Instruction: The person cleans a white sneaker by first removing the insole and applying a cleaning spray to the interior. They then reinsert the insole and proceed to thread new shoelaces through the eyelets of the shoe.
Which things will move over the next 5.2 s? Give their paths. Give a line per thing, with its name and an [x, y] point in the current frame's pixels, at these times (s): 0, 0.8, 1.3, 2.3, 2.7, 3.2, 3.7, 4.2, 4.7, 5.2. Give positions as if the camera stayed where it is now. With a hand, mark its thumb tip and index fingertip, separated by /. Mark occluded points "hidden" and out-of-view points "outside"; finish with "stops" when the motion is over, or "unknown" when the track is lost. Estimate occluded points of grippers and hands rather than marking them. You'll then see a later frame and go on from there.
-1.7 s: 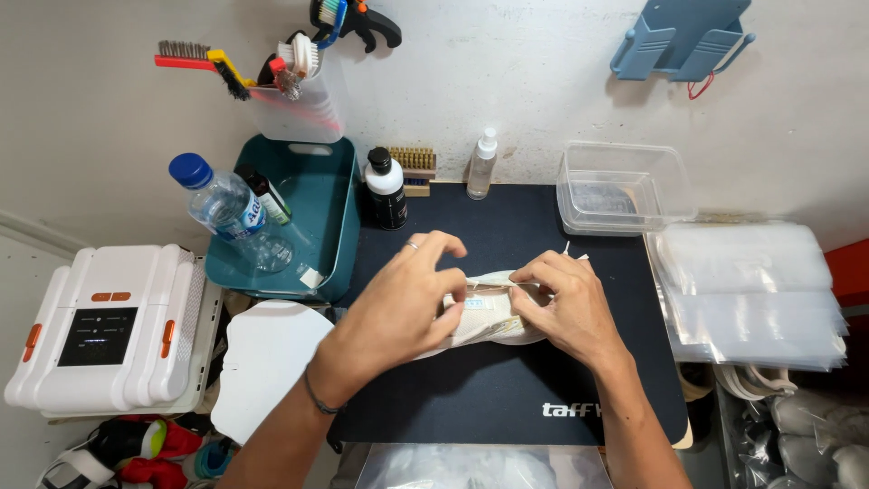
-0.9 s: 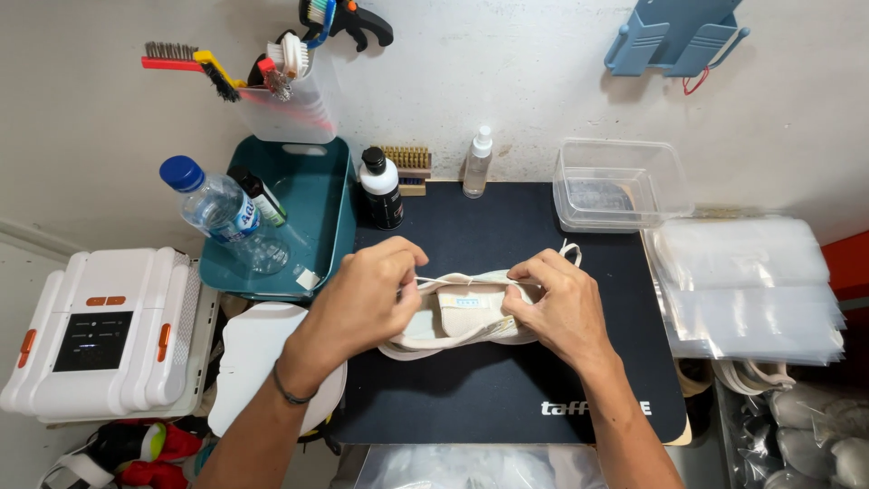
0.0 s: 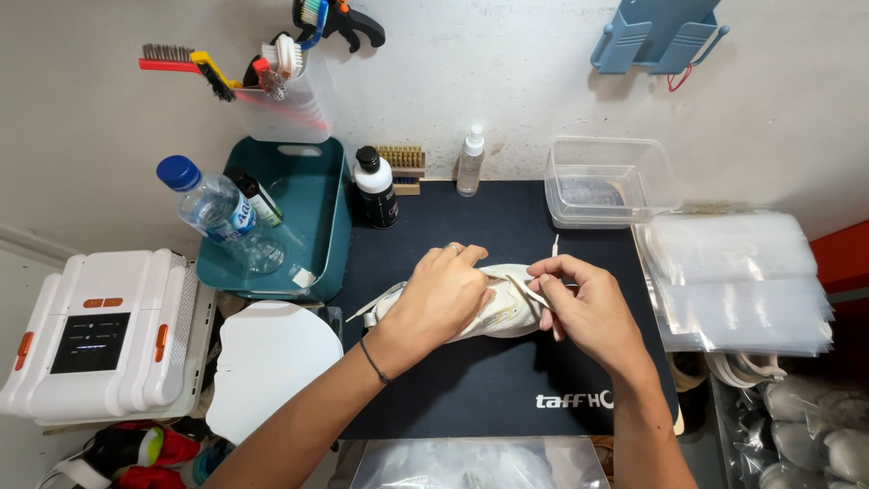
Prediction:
white sneaker: [492, 307] [462, 308] [459, 313] [459, 312] [480, 305] [456, 313] [448, 316] stops
white shoelace: [521, 287] [489, 269] [486, 277] [491, 277] [501, 279] [482, 275] [469, 277] [462, 279] [433, 288] [473, 284]
left hand: [481, 293]/[481, 289] [441, 291]/[435, 297] [433, 303]/[427, 309] [438, 309]/[419, 312] [467, 297]/[460, 294] [432, 294]/[420, 307] [392, 311]/[386, 326] [378, 313]/[369, 329] [355, 296]/[351, 314] [418, 314]/[418, 315]
right hand: [543, 282]/[527, 283] [514, 292]/[515, 268] [482, 291]/[500, 262] [525, 290]/[522, 284] [521, 280]/[518, 280] [517, 287]/[518, 288] [510, 287]/[513, 287] [513, 288]/[508, 286] [515, 295]/[506, 289] [510, 304]/[504, 291]

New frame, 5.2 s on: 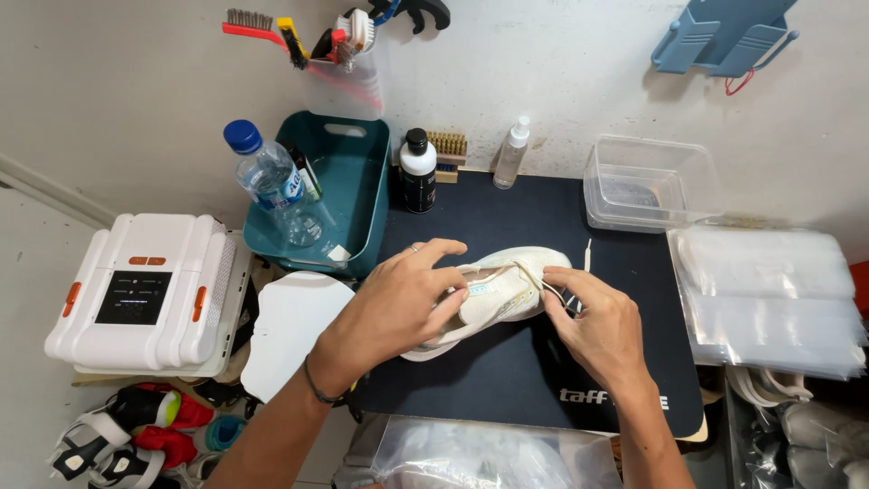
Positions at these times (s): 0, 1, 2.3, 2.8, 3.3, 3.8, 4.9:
white sneaker: [485, 299] [482, 298] [482, 298] [525, 284] [500, 298] stops
white shoelace: [516, 269] [501, 264] [508, 266] [532, 284] [565, 263] [577, 245] [578, 237]
left hand: [463, 293]/[461, 295] [444, 278]/[434, 283] [448, 299]/[444, 297] [506, 289]/[507, 275] [545, 241]/[538, 249] [560, 229]/[556, 228] [550, 196]/[549, 198]
right hand: [549, 293]/[544, 280] [543, 276]/[536, 270] [533, 280]/[533, 302] [537, 300]/[534, 327] [590, 267]/[576, 293] [600, 265]/[583, 291] [607, 281]/[589, 307]

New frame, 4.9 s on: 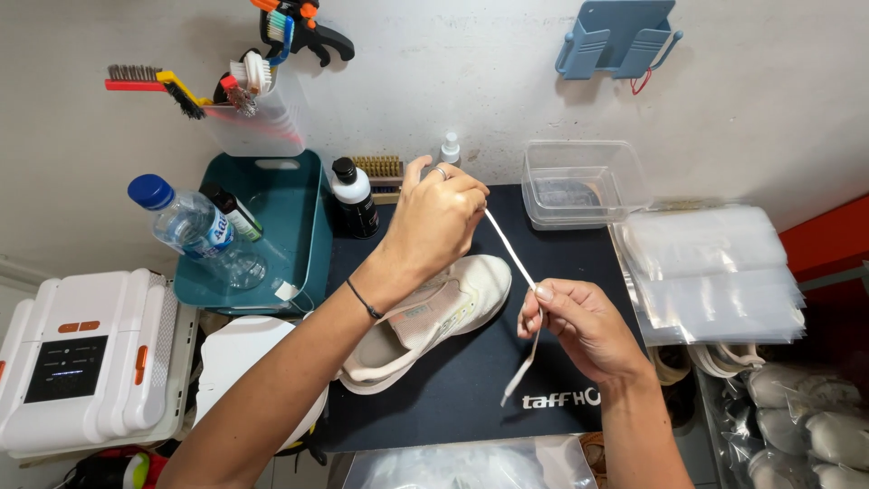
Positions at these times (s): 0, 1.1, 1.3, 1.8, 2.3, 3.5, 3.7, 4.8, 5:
white shoelace: [509, 249] [522, 296] [511, 311] [487, 305] [487, 296] [473, 293] [471, 292] [449, 302] [432, 309]
left hand: [480, 210]/[479, 212] [477, 318]/[487, 287] [449, 317]/[454, 289] [468, 310]/[475, 286] [453, 307]/[447, 304] [462, 311]/[456, 309] [458, 310]/[455, 308] [380, 322]/[382, 315] [360, 332]/[349, 334]
right hand: [540, 290]/[526, 318] [599, 258]/[577, 262] [584, 288]/[563, 297] [475, 318]/[469, 303] [499, 298]/[485, 294] [480, 309]/[481, 311] [477, 305]/[475, 305] [481, 310]/[472, 301] [480, 318]/[467, 300]

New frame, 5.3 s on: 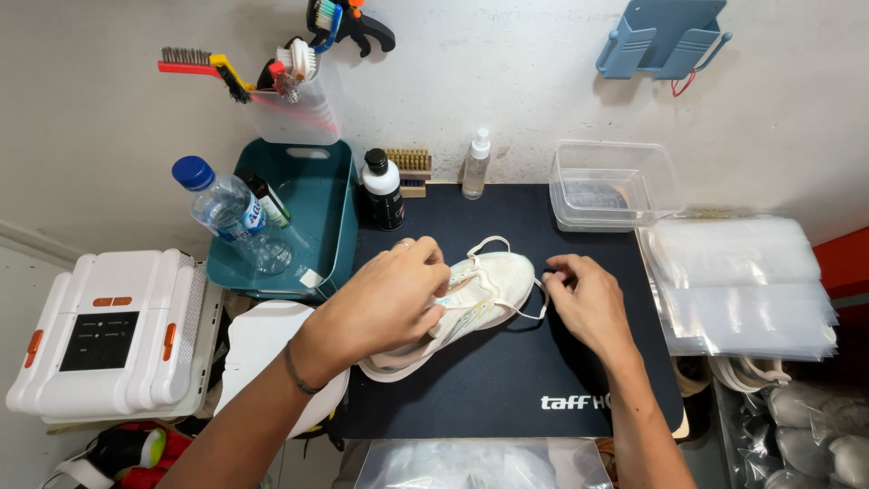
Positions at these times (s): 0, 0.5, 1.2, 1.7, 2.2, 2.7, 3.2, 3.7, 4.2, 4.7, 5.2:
white shoelace: [500, 300] [540, 244] [509, 283] [508, 280] [502, 279] [496, 279] [489, 287] [487, 284] [494, 289] [484, 286] [484, 289]
left hand: [436, 311]/[429, 303] [467, 308]/[461, 303] [459, 310]/[452, 301] [467, 305]/[471, 300] [462, 295]/[468, 285] [465, 283]/[460, 274] [469, 290]/[479, 259] [469, 285]/[468, 272] [469, 297]/[486, 271] [471, 285]/[465, 276] [468, 294]/[472, 281]
right hand: [550, 279]/[550, 267] [543, 269]/[551, 271] [508, 292]/[514, 292] [501, 296]/[515, 297] [495, 296]/[504, 291] [492, 303]/[496, 267] [491, 304]/[491, 291] [484, 307]/[490, 292] stops

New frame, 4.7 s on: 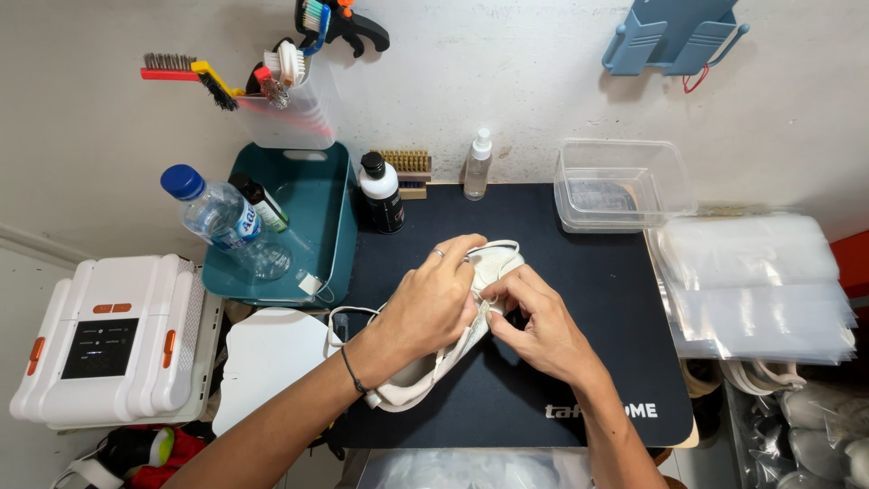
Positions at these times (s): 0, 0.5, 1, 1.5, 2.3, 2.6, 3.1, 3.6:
white shoelace: [483, 295] [484, 298] [470, 288] [490, 294] [489, 296] [488, 295] [474, 288] [480, 277]
left hand: [469, 295]/[464, 284] [467, 303]/[471, 289] [443, 271]/[440, 255] [464, 305]/[478, 286] [462, 299]/[477, 279] [469, 301]/[477, 292] [452, 296]/[450, 286] [462, 301]/[462, 297]
right hand: [485, 318]/[487, 303] [484, 317]/[485, 301] [483, 315]/[484, 301] [482, 316]/[491, 301] [483, 315]/[492, 298] [486, 317]/[479, 288] [488, 315]/[481, 282] [488, 310]/[502, 254]

